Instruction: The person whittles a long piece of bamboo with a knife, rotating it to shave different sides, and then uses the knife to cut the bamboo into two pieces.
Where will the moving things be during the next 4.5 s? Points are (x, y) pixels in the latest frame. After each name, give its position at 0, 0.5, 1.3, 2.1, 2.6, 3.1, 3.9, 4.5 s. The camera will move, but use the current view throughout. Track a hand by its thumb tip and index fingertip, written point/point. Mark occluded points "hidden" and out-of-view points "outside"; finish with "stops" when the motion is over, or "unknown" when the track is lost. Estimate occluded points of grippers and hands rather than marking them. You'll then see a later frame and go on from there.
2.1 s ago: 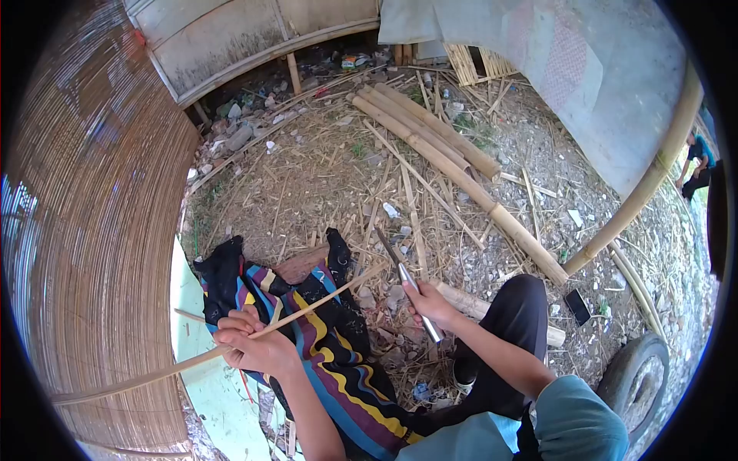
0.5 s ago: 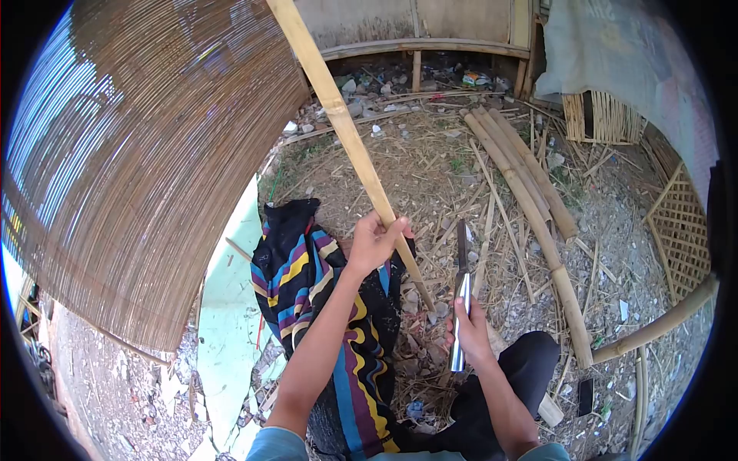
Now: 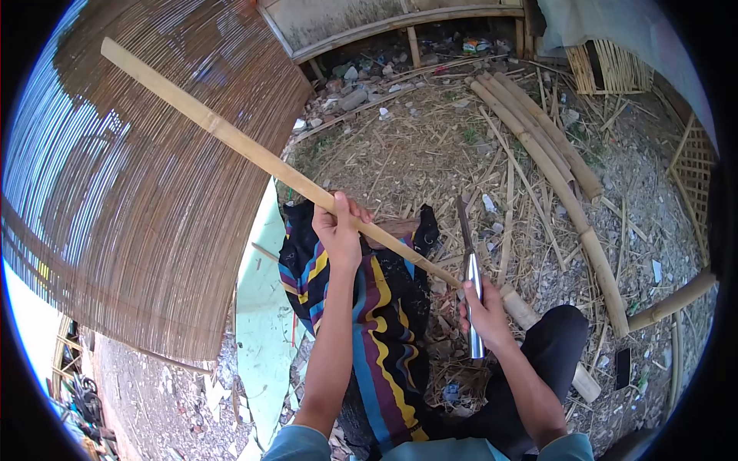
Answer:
long flat bamboo strip: (302, 184) (332, 166) (348, 164) (375, 182) (321, 211) (323, 225) (274, 205) (324, 158)
knife with shiny metal handle: (472, 266) (473, 267) (486, 262) (471, 269) (423, 289) (430, 296) (430, 296) (466, 256)
left hand: (337, 190)/(345, 199) (355, 192)/(374, 187) (387, 203)/(388, 189) (388, 198)/(402, 196) (333, 224)/(369, 226) (334, 235)/(373, 238) (289, 211)/(319, 214) (353, 198)/(360, 193)
right hand: (466, 278)/(464, 287) (468, 280)/(467, 288) (480, 274)/(477, 282) (468, 275)/(466, 285) (425, 303)/(425, 308) (426, 302)/(427, 312) (429, 307)/(426, 319) (470, 276)/(473, 284)

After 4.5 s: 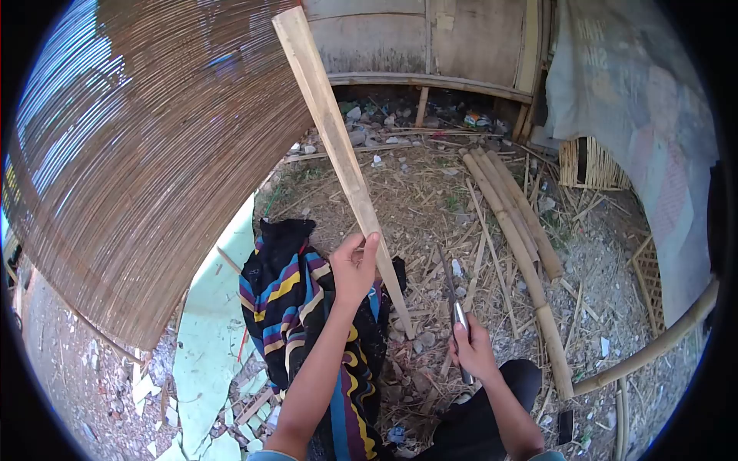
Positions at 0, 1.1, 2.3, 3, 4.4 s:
long flat bamboo strip: (355, 190) (289, 209) (316, 247) (315, 255) (366, 305)
knife with shiny metal handle: (455, 305) (472, 315) (464, 321) (446, 324) (411, 326)
left hand: (373, 234)/(376, 231) (315, 218)/(315, 208) (347, 236)/(361, 235) (343, 249)/(356, 258) (349, 275)/(348, 300)
right hand: (457, 322)/(456, 330) (478, 316)/(460, 331) (465, 326)/(453, 337) (448, 332)/(444, 338) (412, 333)/(413, 341)

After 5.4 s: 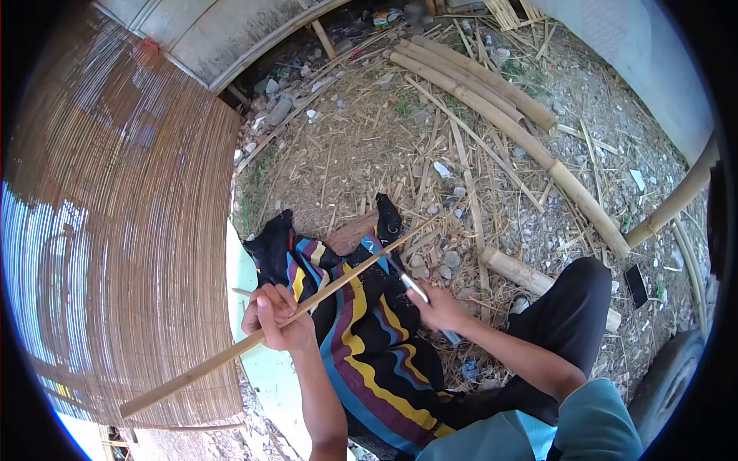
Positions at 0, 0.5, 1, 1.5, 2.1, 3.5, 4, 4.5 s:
long flat bamboo strip: (306, 305) (299, 304) (291, 296) (287, 314) (293, 329) (311, 314) (312, 306) (310, 313)
knife with shiny metal handle: (407, 281) (422, 272) (411, 285) (382, 308) (370, 335) (401, 316) (397, 301) (381, 302)
left hand: (258, 294)/(275, 319) (253, 295)/(276, 312) (213, 299)/(244, 301) (186, 333)/(214, 348) (205, 327)/(231, 342) (224, 301)/(247, 318) (224, 292)/(251, 308) (229, 305)/(253, 315)
right hand: (409, 289)/(416, 296) (425, 277)/(431, 287) (414, 293)/(416, 306) (395, 321)/(404, 317) (382, 351)/(390, 344) (400, 326)/(407, 321) (397, 312)/(406, 309) (388, 318)/(395, 312)

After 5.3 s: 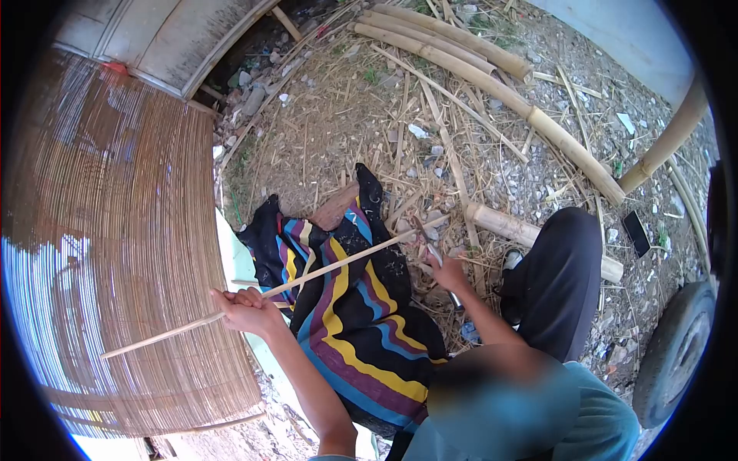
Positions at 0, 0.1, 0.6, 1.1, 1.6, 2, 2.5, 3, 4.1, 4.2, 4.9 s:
knife with shiny metal handle: (434, 254) (419, 256) (418, 254) (372, 275) (375, 276) (349, 284) (343, 281) (346, 279) (352, 274) (394, 253) (357, 268)
right hand: (424, 256)/(432, 263) (416, 258)/(423, 268) (414, 258)/(423, 264) (376, 288)/(387, 284) (375, 289)/(387, 288) (359, 294)/(372, 287) (353, 291)/(368, 287) (354, 293)/(369, 288) (364, 284)/(377, 281) (395, 261)/(406, 261) (369, 278)/(380, 280)

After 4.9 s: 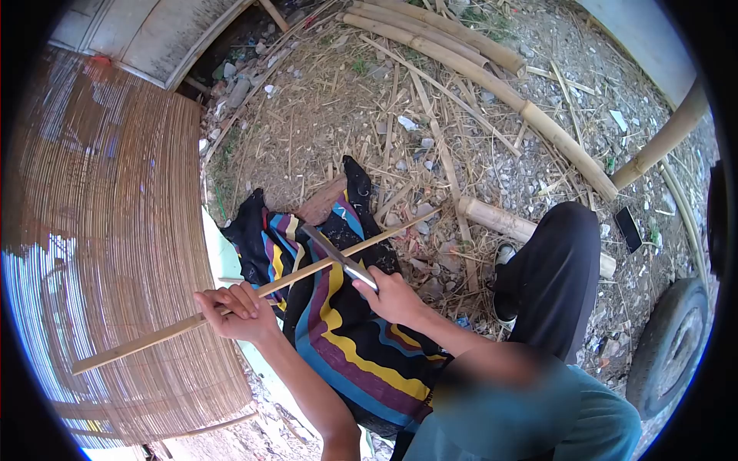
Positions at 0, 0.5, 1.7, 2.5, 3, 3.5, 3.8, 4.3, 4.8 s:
long flat bamboo strip: (277, 285) (272, 286) (266, 297) (277, 295) stops
knife with shiny metal handle: (349, 266) (362, 272) (428, 238) (382, 268) (409, 256) (409, 256) (371, 277) (374, 268) (379, 275)
left hand: (192, 295)/(223, 305) (189, 287)/(219, 297) (175, 326)/(204, 307) (183, 305)/(217, 313) (185, 301)/(216, 311) (183, 300)/(216, 309) stops
right hand: (363, 277)/(374, 279) (366, 283)/(374, 283) (417, 253)/(432, 246) (383, 276)/(394, 274) (407, 256)/(416, 258) (403, 255)/(412, 262) (372, 281)/(377, 284) (379, 273)/(382, 275) (381, 278)/(387, 278)

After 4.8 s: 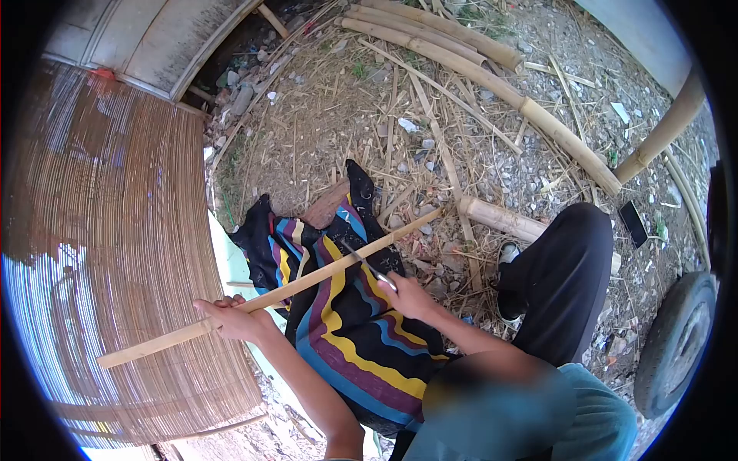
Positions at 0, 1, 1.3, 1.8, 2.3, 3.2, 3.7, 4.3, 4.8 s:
knife with shiny metal handle: (379, 277) (417, 251) (385, 264) (391, 265) (378, 268) (395, 258) (388, 266) (409, 257) (396, 259)
right hand: (381, 279)/(388, 279) (412, 248)/(420, 255) (382, 269)/(388, 271) (390, 265)/(396, 273) (376, 270)/(381, 273) (398, 260)/(407, 266) (388, 270)/(401, 270) (406, 256)/(416, 264) (394, 262)/(403, 262)

